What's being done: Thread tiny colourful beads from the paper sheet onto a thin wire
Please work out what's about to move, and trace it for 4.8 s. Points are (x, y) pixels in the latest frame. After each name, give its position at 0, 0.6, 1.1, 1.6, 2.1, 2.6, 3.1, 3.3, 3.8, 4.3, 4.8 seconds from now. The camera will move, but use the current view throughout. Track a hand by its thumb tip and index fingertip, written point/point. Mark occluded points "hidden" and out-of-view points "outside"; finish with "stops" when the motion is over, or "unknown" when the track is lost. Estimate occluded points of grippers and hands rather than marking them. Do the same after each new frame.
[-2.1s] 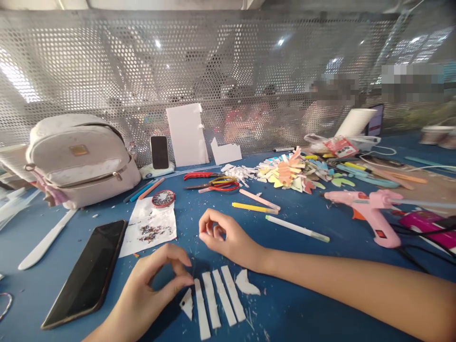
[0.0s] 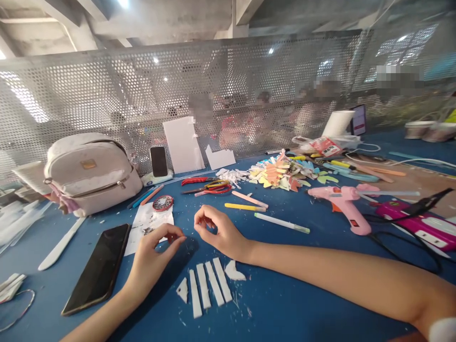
thin beading wire: (190, 235) (189, 241) (189, 242) (188, 242) (189, 240) (189, 241) stops
left hand: (182, 236)/(182, 240) (182, 242)/(181, 240) (182, 242)/(181, 239) (180, 242)/(180, 239) (181, 242)/(181, 238) (181, 243)/(181, 237) (181, 243)/(181, 238) (181, 242)/(182, 238) (180, 244)/(183, 241) (182, 244)/(185, 243) (184, 244)/(186, 248)
right hand: (197, 225)/(199, 228) (196, 238)/(197, 240) (196, 239)/(197, 240) (196, 238)/(198, 240) (196, 237)/(197, 239) (196, 238)/(198, 240) (196, 237)/(198, 239) (196, 237)/(198, 240) (195, 241)/(196, 243) stops

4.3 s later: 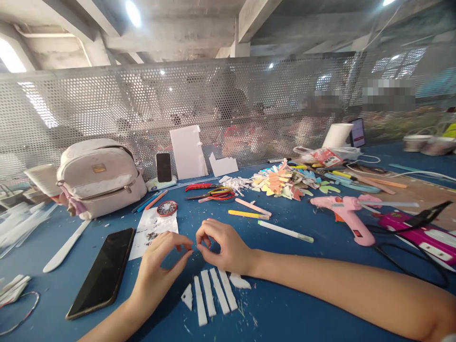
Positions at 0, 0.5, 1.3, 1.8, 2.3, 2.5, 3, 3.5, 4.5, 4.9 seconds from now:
left hand: (188, 249)/(191, 248) (190, 250)/(192, 254) (194, 254)/(186, 267) (194, 250)/(185, 262) (189, 244)/(182, 256) (187, 239)/(182, 249) (168, 206)/(168, 202) (167, 210)/(168, 205) (169, 210)/(171, 205) (166, 215)/(167, 217)
right hand: (201, 245)/(202, 247) (200, 248)/(201, 249) (198, 240)/(200, 242) (202, 238)/(194, 232) (193, 248)/(195, 250) (194, 242)/(198, 248) stops

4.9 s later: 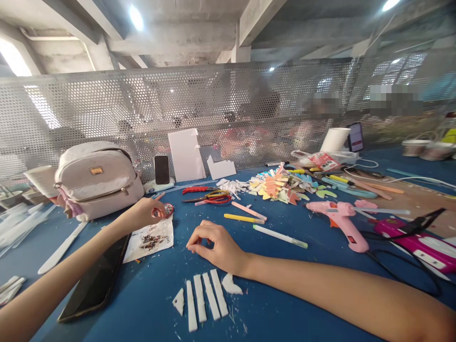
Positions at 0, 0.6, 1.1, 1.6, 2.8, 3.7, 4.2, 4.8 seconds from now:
left hand: (161, 217)/(163, 220) (164, 231)/(165, 236) (162, 231)/(165, 237) (164, 234)/(168, 234) (181, 250)/(179, 242) (182, 252)/(176, 243) (183, 253)/(177, 244) (180, 247)/(175, 237)

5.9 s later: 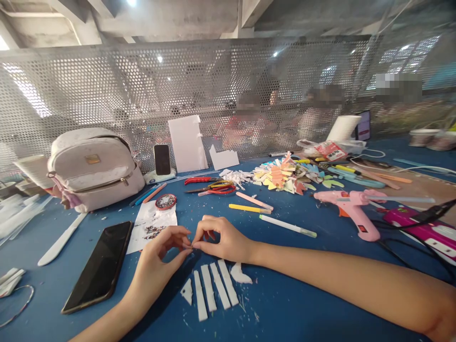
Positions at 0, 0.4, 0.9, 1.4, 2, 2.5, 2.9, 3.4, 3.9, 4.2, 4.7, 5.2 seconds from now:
thin beading wire: (192, 247) (191, 250) (191, 253) (192, 245) (193, 234) (194, 236) (194, 237) (194, 236) (189, 237) (192, 250) stops
left hand: (189, 247)/(189, 236) (190, 250)/(185, 233) (190, 249)/(184, 232) (189, 247)/(182, 231) (183, 241)/(180, 231) (183, 244)/(181, 233) (185, 243)/(179, 232) (185, 242)/(178, 231) (187, 239)/(179, 229) (194, 249)/(187, 234) (193, 249)/(183, 237) (194, 249)/(184, 238)
right hand: (195, 245)/(198, 247) (195, 249)/(194, 251) (192, 258)/(196, 253) (194, 241)/(195, 243) (203, 220)/(204, 224) (203, 224)/(204, 227) (203, 224)/(204, 227) (205, 224)/(206, 227) (199, 232)/(197, 229) (193, 249)/(194, 249) (194, 250)/(199, 252) (193, 250)/(199, 251)

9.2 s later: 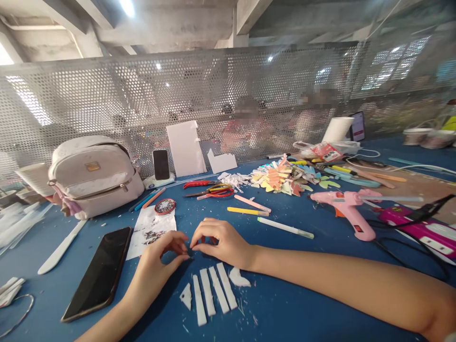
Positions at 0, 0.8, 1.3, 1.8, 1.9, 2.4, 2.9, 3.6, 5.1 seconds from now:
thin beading wire: (191, 249) (192, 234) (193, 231) (190, 237) (191, 239) stops
left hand: (186, 254)/(187, 243) (188, 255)/(194, 230) (188, 250)/(186, 222) (186, 239)/(175, 220) (187, 239)/(176, 222) (191, 246)/(180, 227) (190, 246)/(179, 227) (191, 244)/(179, 226) (189, 242)/(178, 227)
right hand: (192, 247)/(194, 249) (199, 232)/(193, 235) (200, 230)/(191, 235) (197, 230)/(195, 232) (197, 233)/(196, 237) (197, 241)/(199, 245) stops

